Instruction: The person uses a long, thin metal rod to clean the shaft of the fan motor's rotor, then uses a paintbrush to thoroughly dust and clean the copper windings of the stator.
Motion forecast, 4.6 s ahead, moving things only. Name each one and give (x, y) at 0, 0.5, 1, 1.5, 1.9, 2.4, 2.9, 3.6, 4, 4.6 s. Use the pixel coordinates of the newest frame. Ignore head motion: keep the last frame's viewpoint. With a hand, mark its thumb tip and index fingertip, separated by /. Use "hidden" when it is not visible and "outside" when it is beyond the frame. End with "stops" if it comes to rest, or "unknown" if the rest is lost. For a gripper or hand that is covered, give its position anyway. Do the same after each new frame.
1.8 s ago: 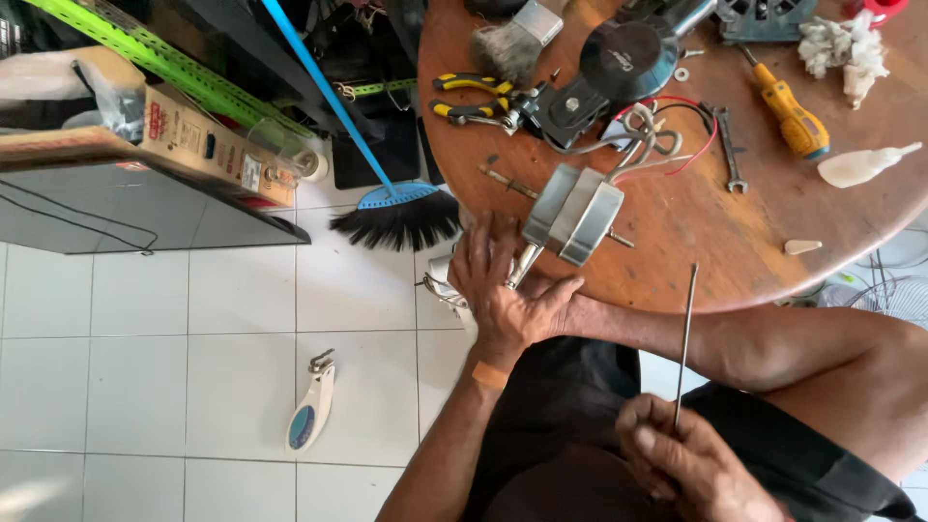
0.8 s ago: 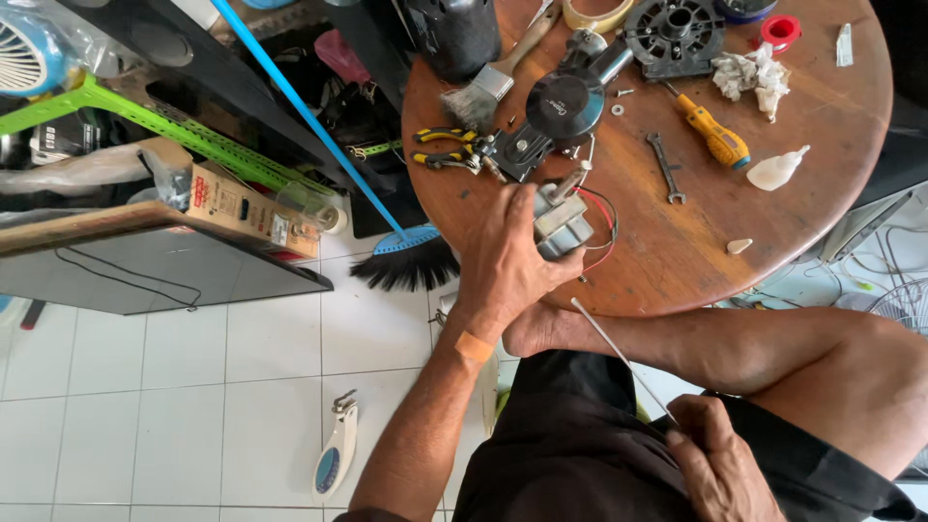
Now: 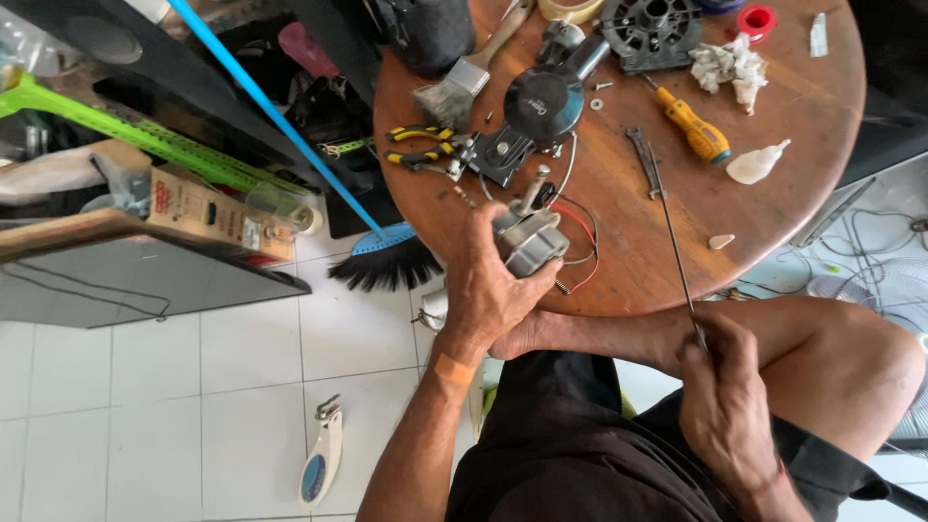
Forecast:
grey metal fan motor: (531, 241) (536, 239) (531, 221) (542, 244) (541, 243) (534, 237) (534, 237) (520, 238) (485, 225) (497, 229)
long thin screwdriver with dark handle: (692, 312) (599, 208) (599, 208) (599, 208) (599, 208) (599, 208) (599, 208) (599, 208) (605, 205) (646, 308)
small steel wrench: (644, 162) (647, 161) (668, 154) (645, 280) (618, 270) (594, 274) (615, 272) (642, 172) (629, 166) (629, 166)
left hand: (557, 259)/(509, 206) (564, 256)/(521, 204) (558, 251)/(541, 214) (587, 268)/(563, 228) (585, 268)/(564, 231) (577, 260)/(563, 227) (573, 263)/(560, 230) (556, 245)/(514, 209) (501, 222)/(467, 191) (465, 199)/(470, 190)
right hand: (691, 344)/(697, 310) (639, 196)/(654, 175) (665, 197)/(663, 177) (653, 285)/(633, 272) (635, 268)/(601, 259) (598, 296)/(581, 265) (622, 281)/(604, 266) (642, 202)/(646, 174) (598, 234)/(618, 224) (681, 334)/(664, 302)

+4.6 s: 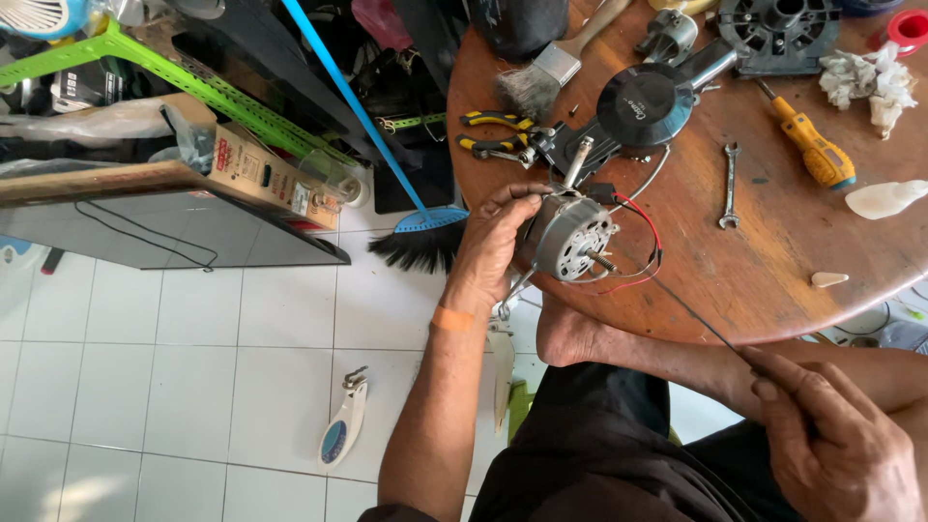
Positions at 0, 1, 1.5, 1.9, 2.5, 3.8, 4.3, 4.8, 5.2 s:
long thin screwdriver with dark handle: (728, 345) (735, 314) (780, 325) (790, 323) (795, 323) (795, 326) (795, 325) (796, 326) (796, 318)
right hand: (769, 381)/(753, 342) (757, 372)/(759, 308) (862, 344)/(832, 325) (872, 354)/(859, 330) (886, 357)/(856, 334) (861, 360)/(846, 344) (852, 361)/(846, 330) (824, 367)/(862, 318) (826, 354)/(822, 315)

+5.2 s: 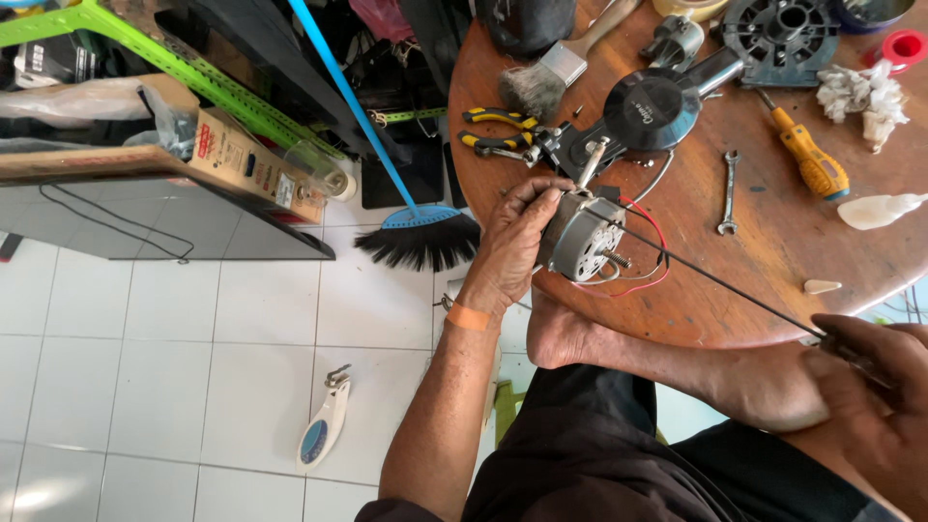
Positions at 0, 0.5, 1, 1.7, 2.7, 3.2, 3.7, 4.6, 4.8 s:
grey metal fan motor: (583, 235) (575, 234) (574, 233) (594, 235) (596, 232) (596, 232) (589, 230) (610, 231) (591, 225)
long thin screwdriver with dark handle: (798, 325) (799, 311) (616, 199) (644, 201) (676, 325) (730, 287) (760, 162) (763, 277) (709, 362)
small silver bolt: hidden hidden hidden hidden (655, 286) (668, 303) (668, 144) stops
left hand: (556, 191)/(571, 191) (539, 188)/(554, 190) (547, 195)/(555, 190) (575, 204)/(579, 194) (649, 282)/(664, 275) (667, 305)/(691, 289) (557, 282)/(539, 222) (602, 286)/(595, 243) (606, 266)/(565, 224)
right hand: (825, 360)/(822, 323) (825, 329)/(811, 307) (595, 226)/(603, 206) (612, 236)/(626, 229) (677, 307)/(689, 300) (710, 304)/(706, 343) (755, 182)/(748, 202) (763, 321)/(780, 300) (733, 408)/(728, 388)

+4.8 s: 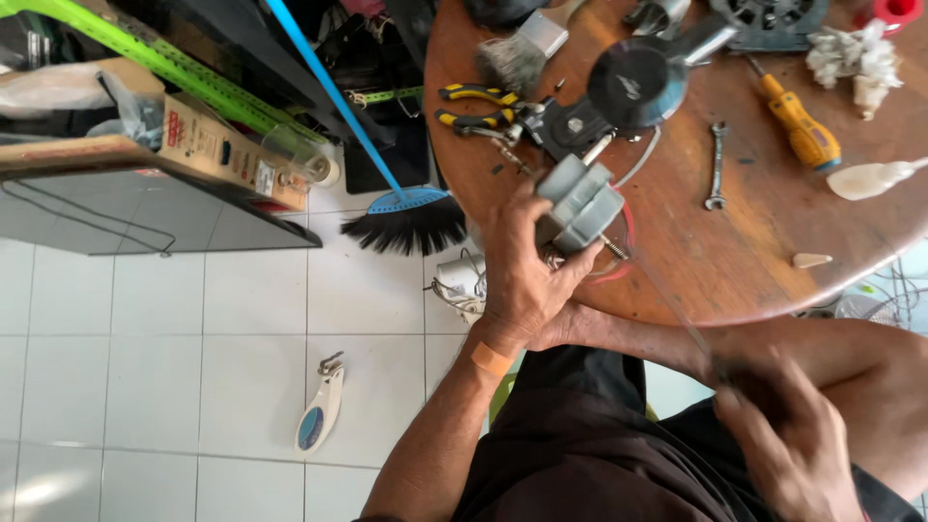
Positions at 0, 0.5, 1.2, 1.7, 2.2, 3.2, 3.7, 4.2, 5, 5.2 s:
grey metal fan motor: (579, 203) (558, 198) (559, 197) (553, 206) (559, 209) (562, 206) stops
long thin screwdriver with dark handle: (700, 341) (676, 342) (670, 329) (721, 329) (680, 339) (705, 321) (761, 344) (781, 339) (771, 347) (783, 332)
black fan neck bracket with round joint: (637, 83) (634, 83) (620, 78) (612, 81) (610, 70) stops
left hand: (595, 245)/(552, 203) (573, 224)/(527, 163) (584, 225)/(525, 164) (586, 230)/(517, 183) (581, 245)/(513, 222) (588, 234)/(521, 216) (592, 231)/(525, 218) (595, 232)/(529, 217) (591, 235)/(524, 219) (601, 229)/(532, 217)
right hand: (724, 386)/(720, 366) (716, 396)/(704, 352) (722, 373)/(699, 327) (760, 355)/(740, 304) (760, 374)/(714, 340) (764, 354)/(722, 321) (856, 355)/(810, 350) (823, 365)/(825, 342) (847, 364)/(814, 357) (819, 362)/(830, 327)

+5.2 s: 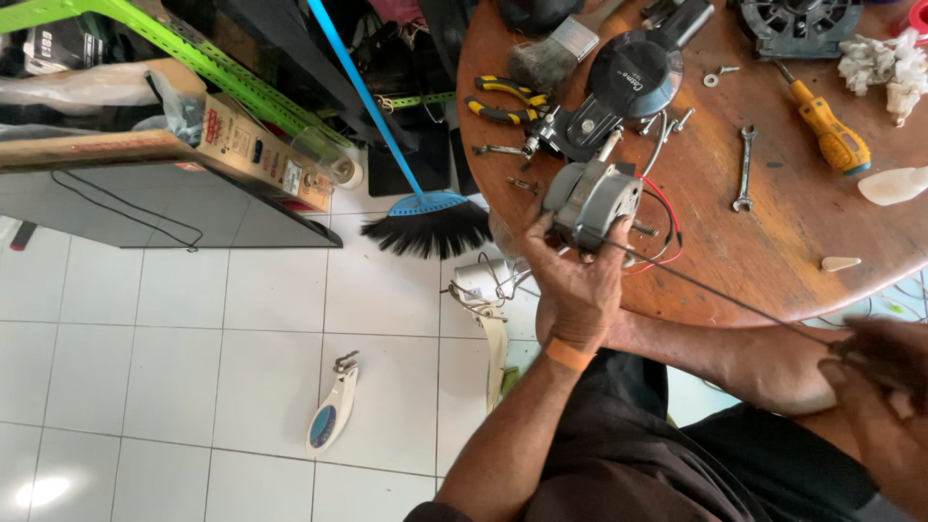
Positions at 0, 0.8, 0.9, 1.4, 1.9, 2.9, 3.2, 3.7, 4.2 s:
long thin screwdriver with dark handle: (805, 334) (752, 298) (755, 298) (746, 317) (618, 271) (702, 353) (706, 371) (735, 400) (767, 353)
small silver bolt: hidden hidden hidden hidden hidden (644, 298) (657, 308) (683, 357) (684, 355)
left hand: (626, 222)/(558, 210) (563, 234)/(565, 218) (561, 234)/(562, 217) (557, 235)/(559, 220) (554, 243)/(553, 230) (631, 304)/(615, 305) (656, 321)/(647, 299) (699, 377)/(686, 365) (691, 362)/(679, 349)
right hand: (842, 363)/(853, 329) (779, 312)/(770, 300) (779, 307)/(772, 301) (761, 335)/(759, 329) (601, 245)/(596, 229) (655, 308)/(660, 303) (680, 321)/(679, 306) (712, 363)/(707, 350) (717, 347)/(708, 364)

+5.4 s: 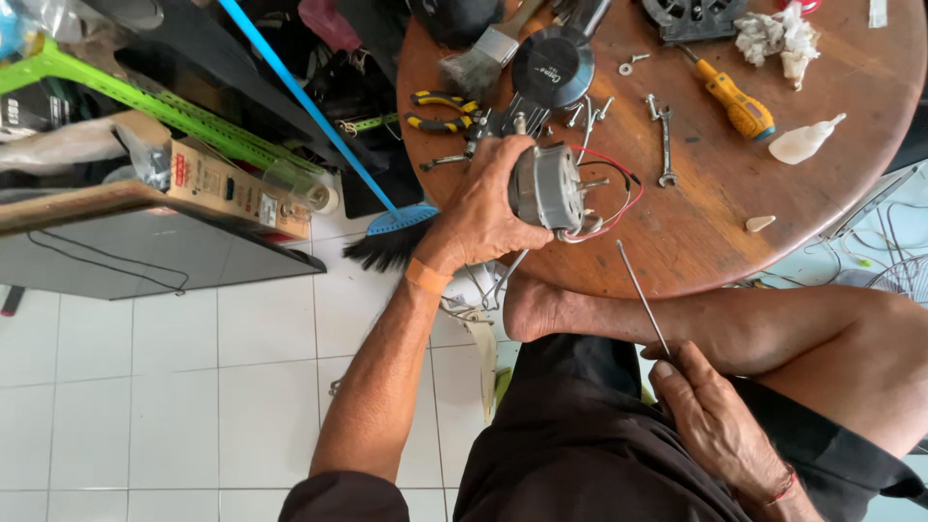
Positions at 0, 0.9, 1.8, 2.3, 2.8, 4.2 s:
grey metal fan motor: (547, 187) (535, 196) (534, 194) (538, 196) (536, 195) (534, 217)
long thin screwdriver with dark handle: (658, 335) (605, 296) (597, 288) (647, 261) (626, 278) (543, 173)
left hand: (543, 234)/(534, 145) (567, 228)/(497, 174) (563, 230)/(497, 176) (563, 235)/(503, 174) (561, 231)/(500, 171) (549, 262)/(509, 188)
right hand: (660, 363)/(641, 363) (622, 353)/(615, 297) (612, 342)/(607, 287) (730, 297)/(687, 269) (666, 322)/(636, 278) (555, 254)/(527, 168)

